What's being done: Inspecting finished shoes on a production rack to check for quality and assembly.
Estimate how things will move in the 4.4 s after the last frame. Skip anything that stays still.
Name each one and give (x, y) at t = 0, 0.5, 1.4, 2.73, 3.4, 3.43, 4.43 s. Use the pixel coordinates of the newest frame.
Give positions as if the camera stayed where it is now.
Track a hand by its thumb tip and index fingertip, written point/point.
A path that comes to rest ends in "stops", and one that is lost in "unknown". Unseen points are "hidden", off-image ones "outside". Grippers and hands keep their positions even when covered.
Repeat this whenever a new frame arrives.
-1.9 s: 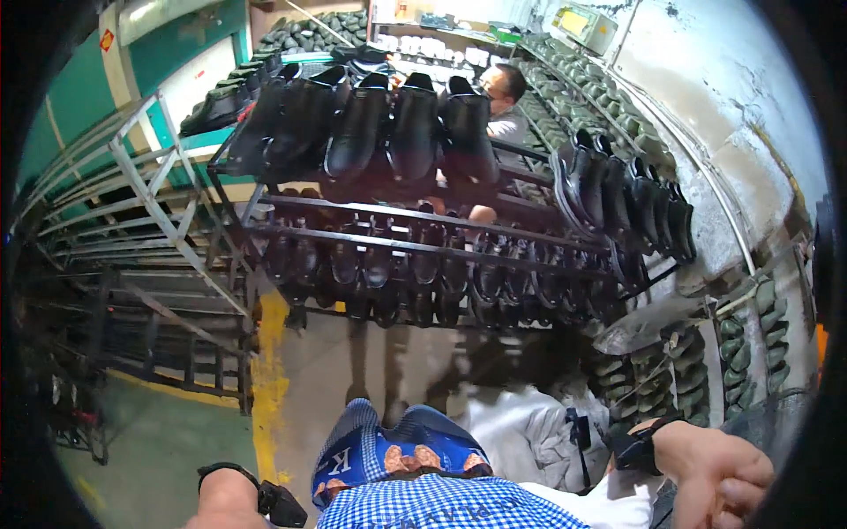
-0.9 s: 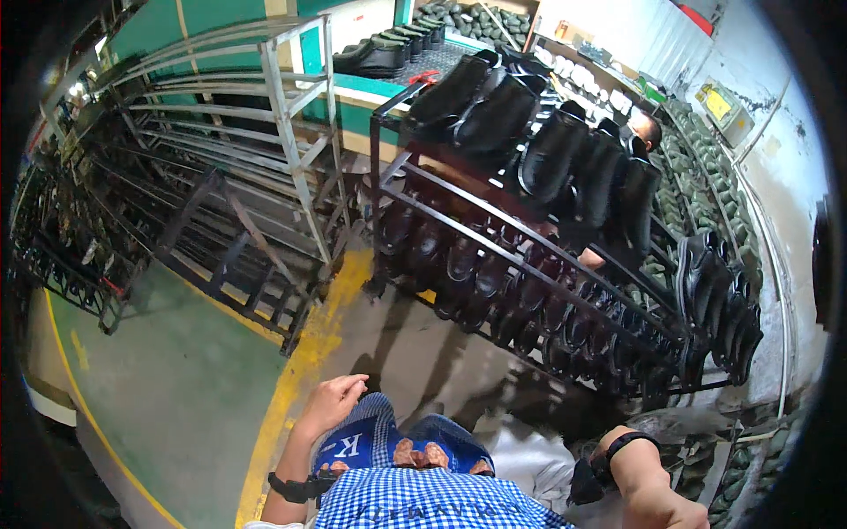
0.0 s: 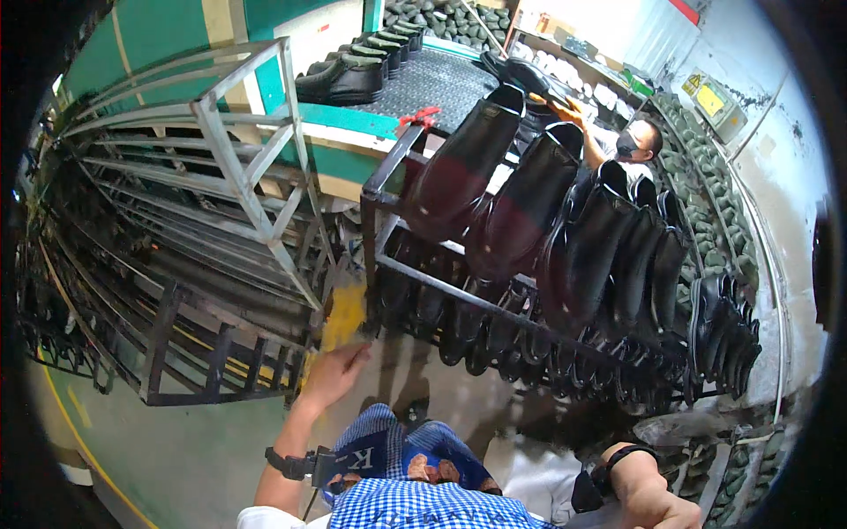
black leather slip-on shoe: (463, 165) (463, 165) (470, 155) (467, 154) (468, 152) (466, 153) (441, 143)
left hand: (362, 357)/(365, 348) (445, 225)/(426, 168) (467, 232)/(443, 169) (464, 227)/(440, 173) (462, 227)/(440, 170) (462, 227)/(440, 170) (440, 208)/(411, 159)
right hand: outside (559, 201)/(552, 183) (476, 164)/(489, 171) (486, 149)/(491, 159) (480, 158)/(476, 166) (480, 157)/(475, 164) (498, 152)/(505, 142)

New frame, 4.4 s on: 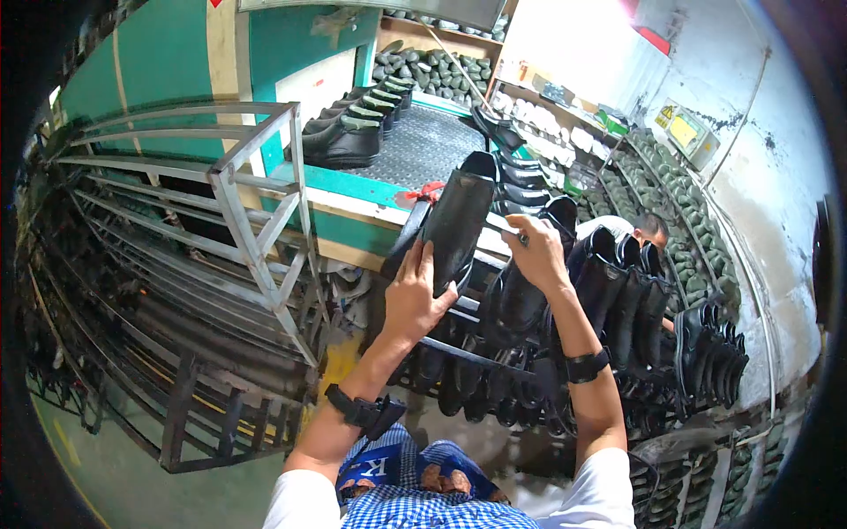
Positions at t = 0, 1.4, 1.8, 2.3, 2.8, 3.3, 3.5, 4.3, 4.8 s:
black leather slip-on shoe: (521, 291) (532, 276) (516, 264) (517, 271) (515, 259) (515, 253) (516, 249) (515, 256) (507, 253)
black leather slip-on shoe: (596, 284) (596, 284) (596, 284) (596, 284) (596, 284) (596, 284) (596, 284) (596, 284) (565, 275)
left hand: (453, 285)/(425, 240) (456, 292)/(433, 249) (455, 293)/(430, 249) (515, 345)/(522, 295) (516, 344)/(520, 299) (515, 343)/(519, 294) (513, 342)/(518, 294) (509, 340)/(516, 296) (494, 340)/(500, 295)
right hand: (505, 231)/(509, 221) (537, 233)/(547, 229) (508, 224)/(518, 208) (500, 258)/(496, 235) (515, 197)/(517, 191) (511, 240)/(519, 246) (498, 254)/(509, 259) (556, 374)/(599, 338) (531, 348)/(557, 322)

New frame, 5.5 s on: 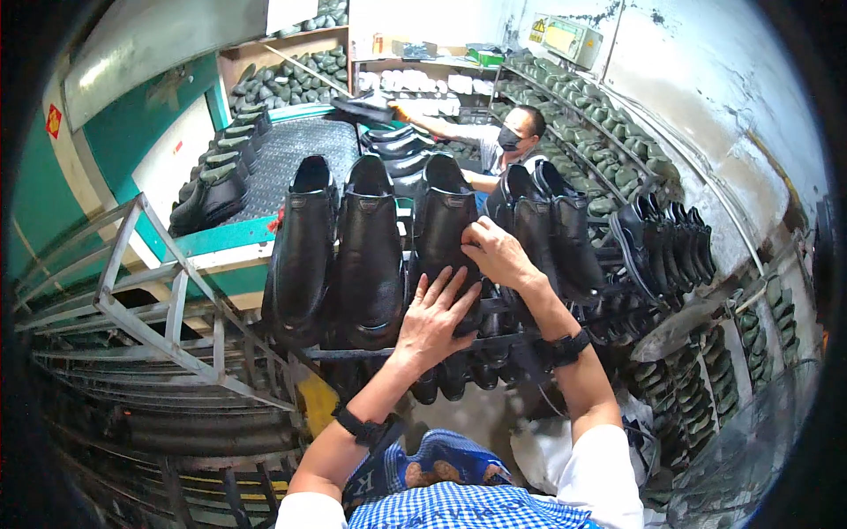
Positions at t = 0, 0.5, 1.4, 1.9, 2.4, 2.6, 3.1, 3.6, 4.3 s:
right hand: (466, 248)/(467, 238) (457, 253)/(465, 255) (486, 235)/(481, 247) (459, 247)/(458, 252) (429, 254)/(465, 246) (449, 248)/(459, 247) (464, 244)/(462, 242) (462, 262)/(462, 273) (484, 238)/(484, 244)

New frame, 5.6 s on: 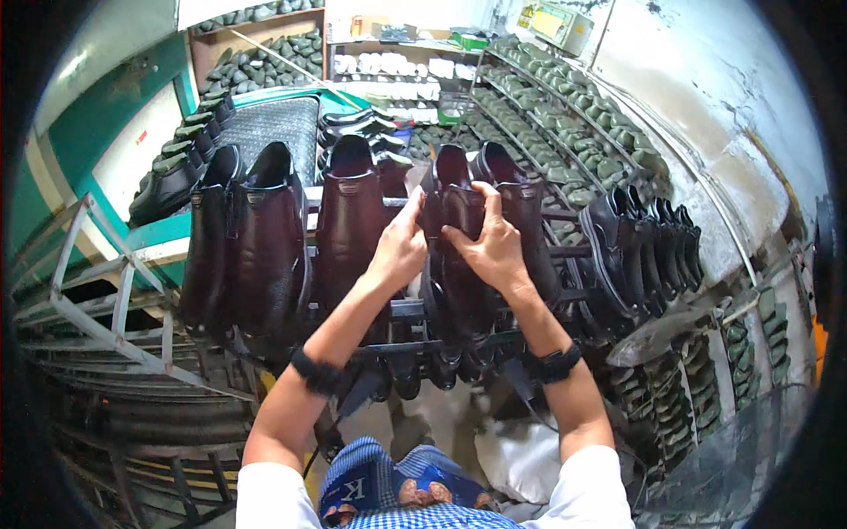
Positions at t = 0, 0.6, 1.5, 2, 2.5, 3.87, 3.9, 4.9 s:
black leather slip-on shoe: (457, 251) (454, 249) (460, 246) (464, 236) (454, 239) (455, 224) (454, 225) (421, 231)
left hand: (418, 222)/(417, 187) (421, 228)/(428, 191) (435, 243)/(433, 215) (442, 255)/(454, 228) (495, 346)/(503, 305) (479, 337)/(495, 301) (479, 337)/(495, 301) (431, 345)/(453, 296)
right hand: (448, 230)/(479, 185) (445, 230)/(471, 185) (453, 230)/(474, 187) (462, 227)/(486, 183) (446, 257)/(435, 231) (445, 247)/(457, 246) (444, 249)/(457, 248) (469, 321)/(487, 274)

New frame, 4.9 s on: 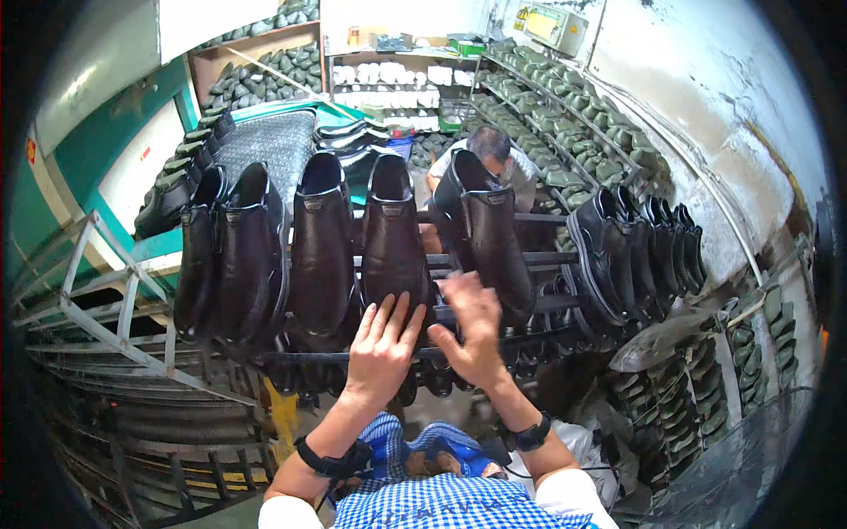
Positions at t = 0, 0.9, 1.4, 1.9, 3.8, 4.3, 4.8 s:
black leather slip-on shoe: (487, 238) (471, 240) (465, 241) (468, 241) (468, 243) (469, 245) (465, 254)
left hand: (404, 353)/(420, 305) (484, 347)/(497, 296) (488, 344)/(496, 296) (488, 346)/(496, 295) (488, 347)/(496, 300) (487, 353)/(496, 306) (469, 353)/(479, 306)
right hand: (437, 330)/(458, 284) (508, 281)/(515, 253) (492, 260)/(498, 249) (483, 254)/(490, 250) (506, 222)/(510, 220) (566, 237)/(564, 236) (640, 278)/(641, 271)

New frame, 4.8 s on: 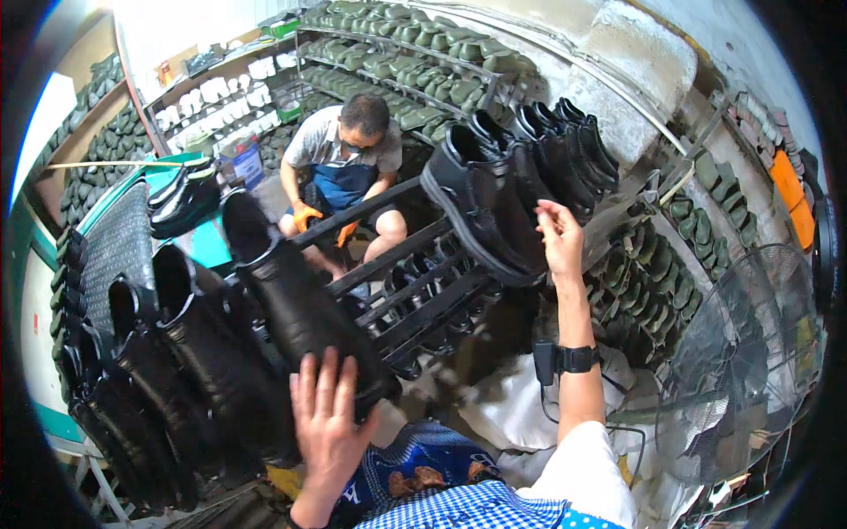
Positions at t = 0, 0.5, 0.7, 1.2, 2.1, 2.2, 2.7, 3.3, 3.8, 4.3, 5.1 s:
left hand: (367, 411)/(345, 362) (524, 298)/(531, 254) (524, 289)/(525, 241) (524, 289)/(521, 245) (532, 290)/(527, 240) (532, 289)/(527, 240) (538, 284)/(528, 242) (526, 284)/(522, 240) (520, 286)/(518, 241) (523, 267)/(522, 237) (545, 248)/(542, 216)
right hand: (542, 213)/(540, 203) (516, 195)/(511, 189) (506, 193)/(504, 189) (502, 200)/(500, 197) (517, 217)/(516, 217) (514, 215)/(514, 214) (519, 209)/(520, 214) (518, 205)/(512, 182) (507, 182)/(510, 183) (512, 191)/(501, 170) (489, 140)/(487, 132)

